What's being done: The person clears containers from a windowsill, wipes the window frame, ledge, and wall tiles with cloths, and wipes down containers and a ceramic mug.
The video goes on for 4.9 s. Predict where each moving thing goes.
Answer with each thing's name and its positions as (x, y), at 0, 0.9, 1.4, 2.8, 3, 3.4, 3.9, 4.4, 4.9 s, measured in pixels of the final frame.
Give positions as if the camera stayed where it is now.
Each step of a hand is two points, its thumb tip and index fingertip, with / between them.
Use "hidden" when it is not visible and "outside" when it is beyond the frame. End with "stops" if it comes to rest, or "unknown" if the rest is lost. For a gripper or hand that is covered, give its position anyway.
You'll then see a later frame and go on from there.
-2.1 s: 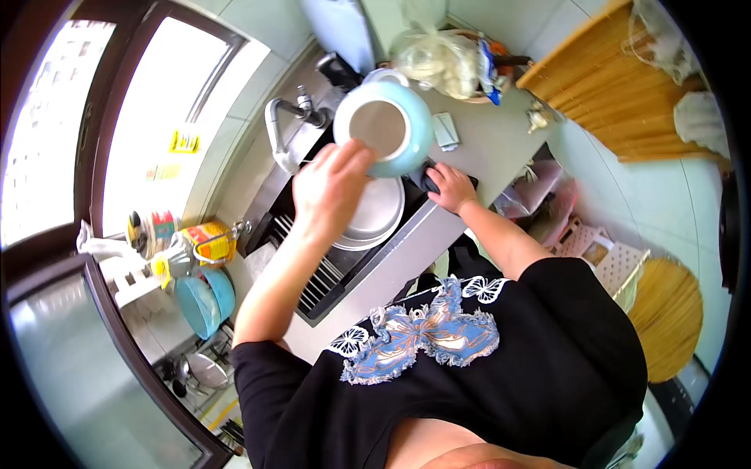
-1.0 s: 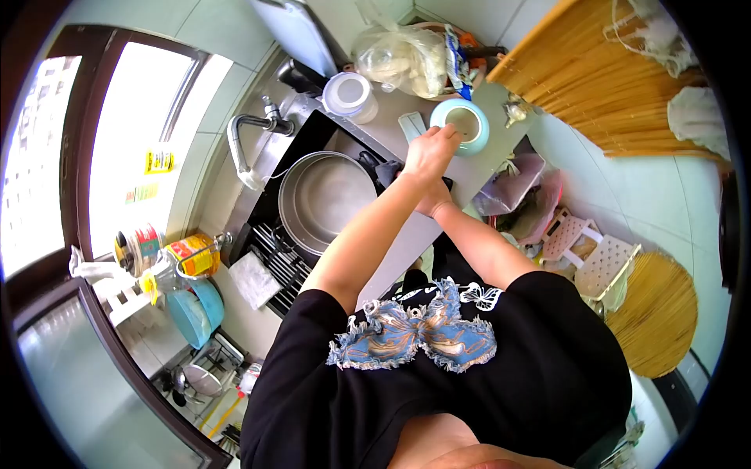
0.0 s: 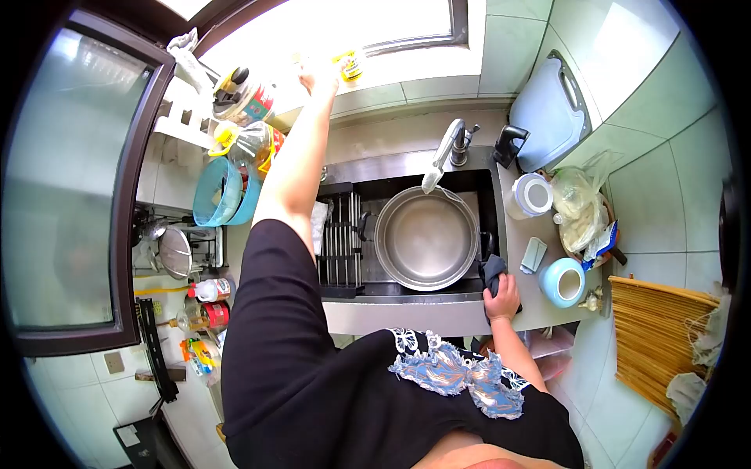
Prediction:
white tub with yellow label: (349, 64) (349, 67) (362, 74) (516, 234) (519, 232) (530, 236) stops
dark gray and pink cloth: (492, 273) (491, 273) (495, 274) (484, 276) (485, 275) (484, 288) (486, 272) (486, 273) (490, 276)
left hand: (346, 67)/(317, 56) (348, 59)/(324, 47) (355, 53)/(333, 48) (523, 261)/(519, 218) (525, 258)/(520, 215) (525, 265)/(518, 211) (342, 110)/(320, 100) (301, 43)/(284, 39) (301, 53)/(287, 54)

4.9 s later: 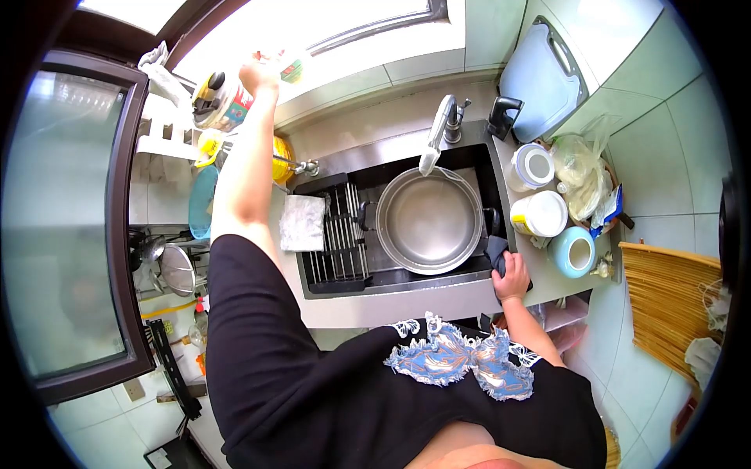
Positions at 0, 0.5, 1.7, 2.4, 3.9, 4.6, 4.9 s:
white pump bottle with green label: (285, 66) (323, 215) (247, 289) hidden (255, 272) stops
white spray bottle: hidden hidden hidden hidden (247, 329) (250, 311) (241, 318)
dark gray and pink cloth: (498, 251) (496, 248) (493, 245) (493, 248) (485, 247) (463, 263) (466, 264)
left hand: (280, 50)/(265, 53) (285, 200)/(274, 208) (233, 297)/(225, 300) (259, 71)/(246, 67) (238, 327)/(237, 325) (251, 309)/(243, 309) (240, 320)/(235, 319)
right hand: (495, 270)/(505, 253) (496, 266)/(505, 249) (494, 262)/(504, 244) (494, 266)/(503, 248) (489, 261)/(498, 243) (466, 277)/(473, 259) (469, 278)/(477, 260)

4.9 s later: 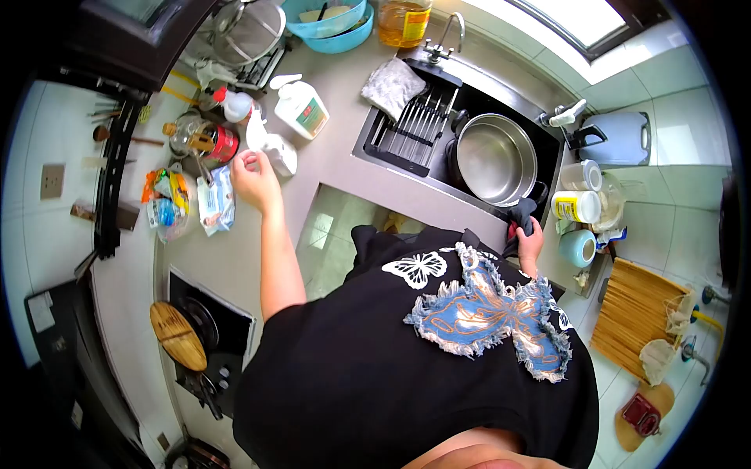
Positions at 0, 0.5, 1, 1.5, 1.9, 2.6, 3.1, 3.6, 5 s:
white spray bottle: (271, 147) (311, 162) (295, 159) (266, 145) (283, 140) stops
dark gray and pink cloth: (521, 216) (516, 214) (513, 208) (507, 203) (507, 207) (484, 164) (484, 167) (513, 147) (513, 13)
left hand: (261, 152)/(252, 149) (330, 166)/(291, 141) (302, 183)/(279, 162) (284, 151)/(254, 143) (279, 163)/(257, 157) (473, 147)/(467, 132) (484, 144)/(484, 143) (505, 160)/(510, 145) (405, 98)/(385, 70)
right hand: (519, 228)/(530, 217) (514, 226)/(525, 214) (512, 222)/(520, 209) (509, 216)/(517, 202) (510, 216)/(519, 202) (510, 169)/(488, 161) (510, 162)/(501, 145) (529, 144)/(501, 129) (495, 4)/outside

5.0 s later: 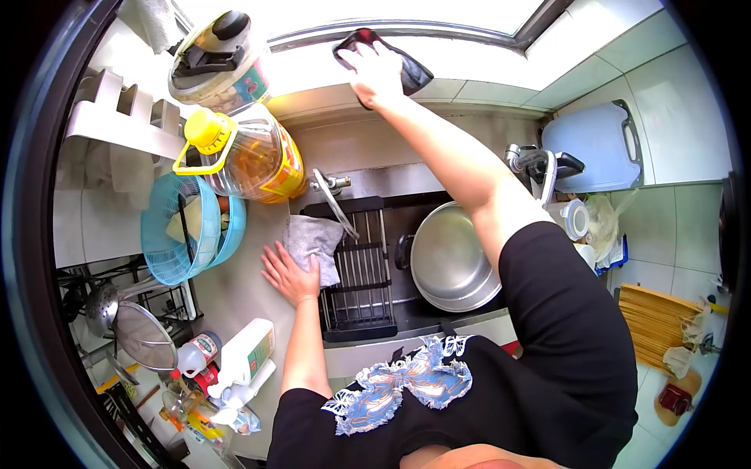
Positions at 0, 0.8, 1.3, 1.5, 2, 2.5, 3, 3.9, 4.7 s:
dark gray and pink cloth: (391, 63) (346, 59) (391, 142) (391, 84) (361, 55) (515, 68) (509, 97) (515, 73) (503, 71)
right hand: (359, 64)/(354, 48) (312, 59)/(298, 48) (386, 119)/(367, 117) (390, 65)/(381, 44) (341, 61)/(337, 45) (507, 61)/(505, 47) (499, 87)/(507, 83) (483, 56)/(496, 42) (471, 57)/(487, 45)

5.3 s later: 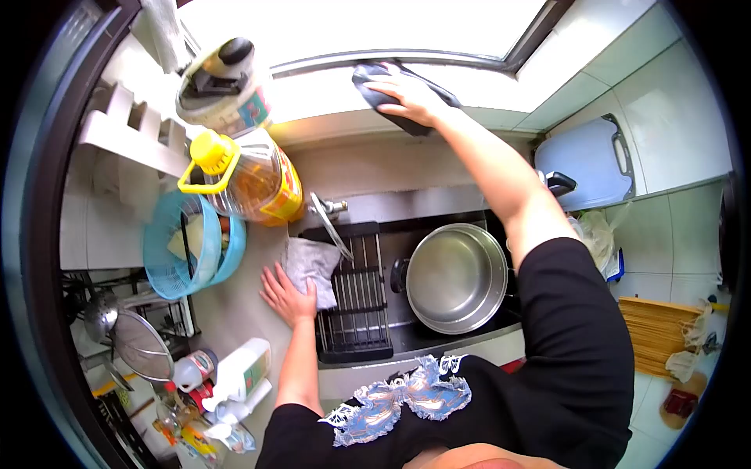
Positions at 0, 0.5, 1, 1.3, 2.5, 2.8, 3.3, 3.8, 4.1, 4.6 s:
dark gray and pink cloth: (401, 95) (497, 42) outside outside outside outside (503, 56) (516, 13) outside (335, 0)
right hand: (381, 110)/(369, 85) (521, 33)/(525, 20) outside outside outside outside (504, 41)/(515, 47) outside outside (328, 19)/(300, 9)

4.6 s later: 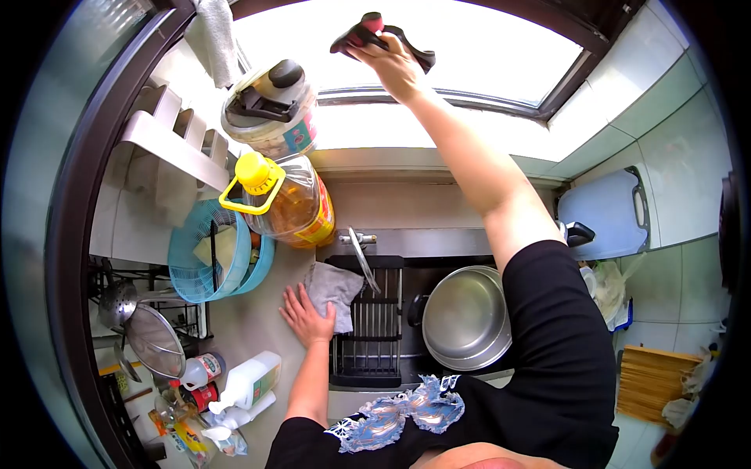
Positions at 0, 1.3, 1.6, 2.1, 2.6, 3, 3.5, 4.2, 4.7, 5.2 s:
dark gray and pink cloth: (383, 42) (543, 136) (420, 129) (508, 133) (507, 206) (529, 153) (470, 134) (466, 143) (451, 118) (417, 125)
right hand: (375, 60)/(349, 46) (517, 122)/(521, 124) (397, 142)/(394, 137) (497, 136)/(497, 120) (518, 185)/(519, 181) (563, 131)/(560, 116) (431, 130)/(457, 110) (443, 150)/(447, 119) (479, 100)/(457, 89) (399, 135)/(399, 113)

